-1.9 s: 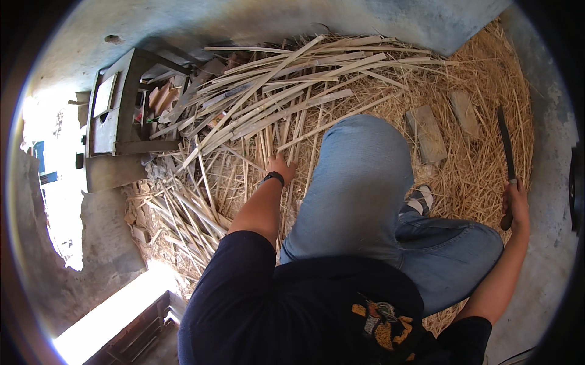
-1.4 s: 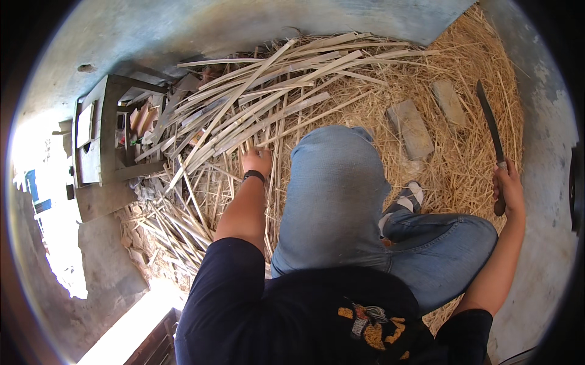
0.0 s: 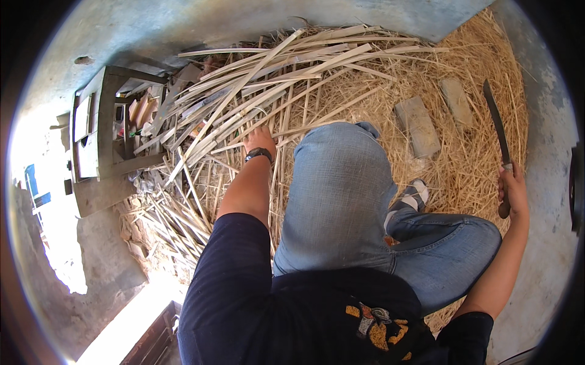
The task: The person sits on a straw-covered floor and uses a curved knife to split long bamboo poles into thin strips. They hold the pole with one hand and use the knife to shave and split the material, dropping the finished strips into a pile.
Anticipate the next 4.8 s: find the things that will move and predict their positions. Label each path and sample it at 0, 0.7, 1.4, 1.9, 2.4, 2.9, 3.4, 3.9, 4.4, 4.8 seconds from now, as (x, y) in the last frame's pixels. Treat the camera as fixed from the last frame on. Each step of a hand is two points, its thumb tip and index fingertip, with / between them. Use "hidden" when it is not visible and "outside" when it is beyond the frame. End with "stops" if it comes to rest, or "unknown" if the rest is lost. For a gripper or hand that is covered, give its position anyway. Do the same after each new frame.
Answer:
narrow brownish bamboo strip: (259, 128) (249, 114) (234, 144) (204, 108) (222, 110) (213, 85) (223, 98) (218, 123) stops
long pale bamboo strip: (229, 97) (229, 97) (229, 97) (186, 83) (217, 82) (217, 64) (233, 81) (234, 98) (234, 91) (238, 93)
left hand: (273, 138)/(264, 129) (249, 121)/(240, 118) (235, 154)/(230, 158) (206, 123)/(204, 125) (221, 124)/(216, 127) (216, 101)/(211, 100) (210, 116)/(207, 113) (212, 140)/(203, 133) (206, 139)/(197, 127) (209, 138)/(200, 125)

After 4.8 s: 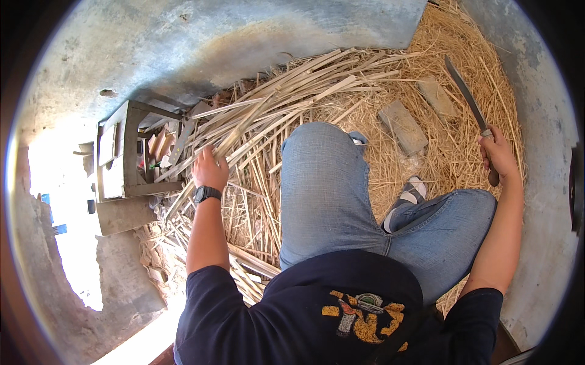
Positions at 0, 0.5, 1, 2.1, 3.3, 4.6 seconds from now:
narrow brownish bamboo strip: (228, 143) (234, 162) (239, 180) (232, 177) (235, 193) (241, 212)
long pale bamboo strip: (244, 124) hidden hidden hidden hidden (215, 128)
left hand: (221, 158)/(213, 148) (233, 180)/(226, 171) (236, 193)/(227, 186) (232, 189)/(224, 183) (236, 203)/(228, 202) (242, 227)/(234, 225)

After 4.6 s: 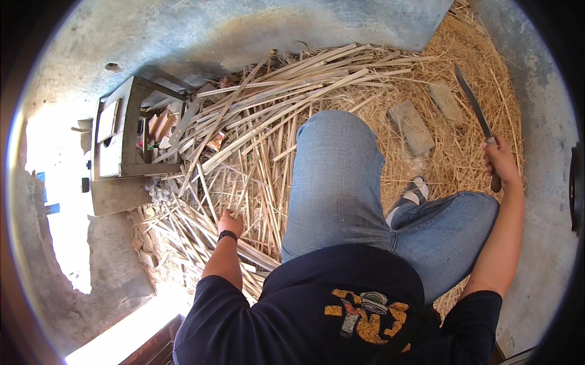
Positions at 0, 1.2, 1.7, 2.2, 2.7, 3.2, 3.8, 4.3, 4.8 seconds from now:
curved knife with wooden handle: (484, 125) (484, 127) (483, 125) (484, 125) (484, 120) (496, 159) (526, 199) (520, 196) (525, 198)
narrow brownish bamboo strip: (240, 199) (241, 133) (231, 115) (231, 150) (232, 151) hidden hidden hidden hidden
left hand: (241, 215)/(232, 211) (241, 136)/(232, 146) (231, 124)/(224, 133) (230, 156)/(221, 166) (236, 160)/(230, 165) (228, 183)/(209, 177) (220, 181)/(206, 170) (217, 187)/(207, 172) (210, 192)/(206, 174)
right hand: (485, 144)/(490, 134) (484, 144)/(488, 135) (484, 143)/(489, 133) (485, 143)/(490, 133) (481, 142)/(488, 131) (497, 175)/(499, 183) (523, 204)/(524, 209) (521, 200)/(523, 203) (527, 203)/(527, 208)

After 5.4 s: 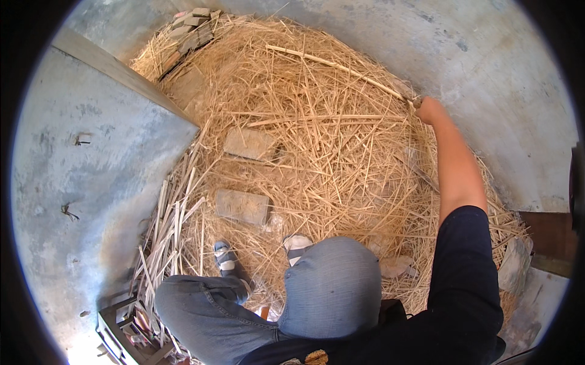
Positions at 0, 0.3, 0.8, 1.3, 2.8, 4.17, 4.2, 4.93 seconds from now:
curved knife with wooden handle: (414, 101) (418, 119) (442, 145) (441, 163) (423, 156) hidden hidden (127, 213)
long yellowish bamboo strip: (346, 69) (351, 86) (366, 107) (371, 106) (371, 106) (255, 19) (236, 25) (128, 122)
left hand: (195, 360)/(190, 350) (200, 349)/(196, 346) (198, 348)/(200, 349) (197, 345)/(201, 345) (200, 355)/(203, 355) (114, 274)/(104, 256) (117, 268)/(106, 247) (97, 166)/(108, 151)
right hand: (420, 109)/(423, 105) (435, 122)/(436, 121) (465, 152)/(462, 153) (452, 173)/(451, 171) (424, 184)/(430, 178) unknown

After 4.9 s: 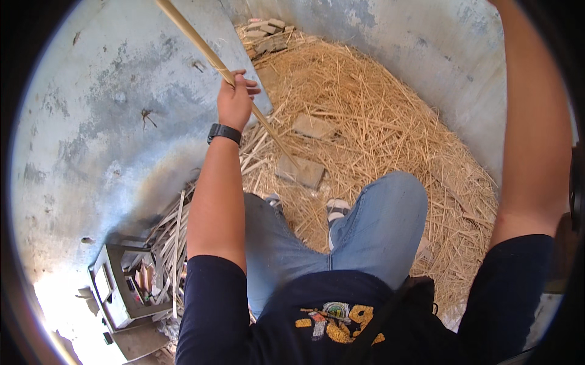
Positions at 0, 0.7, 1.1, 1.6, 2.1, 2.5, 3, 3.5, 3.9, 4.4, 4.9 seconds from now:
curved knife with wooden handle: (294, 85) (277, 139) (252, 162) (257, 159) (283, 119) (299, 116) (257, 150) (260, 156) (259, 160) (296, 114) (254, 164)
long yellowish bamboo strip: (229, 78) (178, 114) (171, 139) (171, 142) (177, 137) (178, 132) (172, 137) (172, 139) (175, 135) (175, 131) (169, 139)
left hand: (239, 74)/(245, 73) (144, 103)/(176, 87) (125, 130)/(156, 119) (126, 141)/(156, 129) (128, 134)/(161, 118) (130, 129)/(165, 116) (126, 133)/(158, 123) (127, 144)/(156, 130) (125, 132)/(158, 116) (127, 125)/(161, 114) (120, 136)/(151, 125)
right hand: outside (281, 167)/(289, 159) (274, 190)/(281, 181) (276, 192)/(281, 182) (280, 157)/(286, 150) (288, 151)/(294, 144) (268, 183)/(275, 173) (273, 189)/(279, 177) (267, 185)/(270, 182) (284, 146)/(290, 145) (267, 195)/(274, 189)

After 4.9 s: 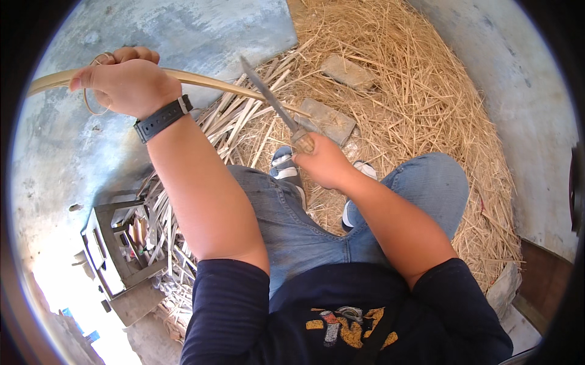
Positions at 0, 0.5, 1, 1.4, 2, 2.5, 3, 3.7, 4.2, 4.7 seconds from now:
curved knife with wooden handle: (282, 112) (280, 119) (298, 134) (290, 106) (285, 103) (338, 70) (367, 59) (294, 107) (288, 111) (296, 109)
long yellowish bamboo strip: (165, 74) (162, 79) (169, 72) (174, 72) (178, 72) (185, 61) (198, 54) (183, 61) (176, 68) (179, 62)
left hand: (66, 96)/(121, 62) (69, 95)/(117, 64) (69, 104)/(117, 68) (78, 97)/(128, 67) (89, 89)/(142, 61) (71, 76)/(136, 37) (60, 81)/(139, 27) (71, 77)/(133, 44) (75, 83)/(124, 47) (78, 75)/(133, 37)
right hand: (295, 157)/(303, 148) (299, 155)/(306, 140) (299, 155)/(304, 136) (301, 148)/(305, 140) (311, 140)/(317, 122) (334, 106)/(337, 103) (348, 89)/(353, 90) (300, 147)/(307, 134) (304, 153)/(314, 135) (295, 147)/(302, 149)

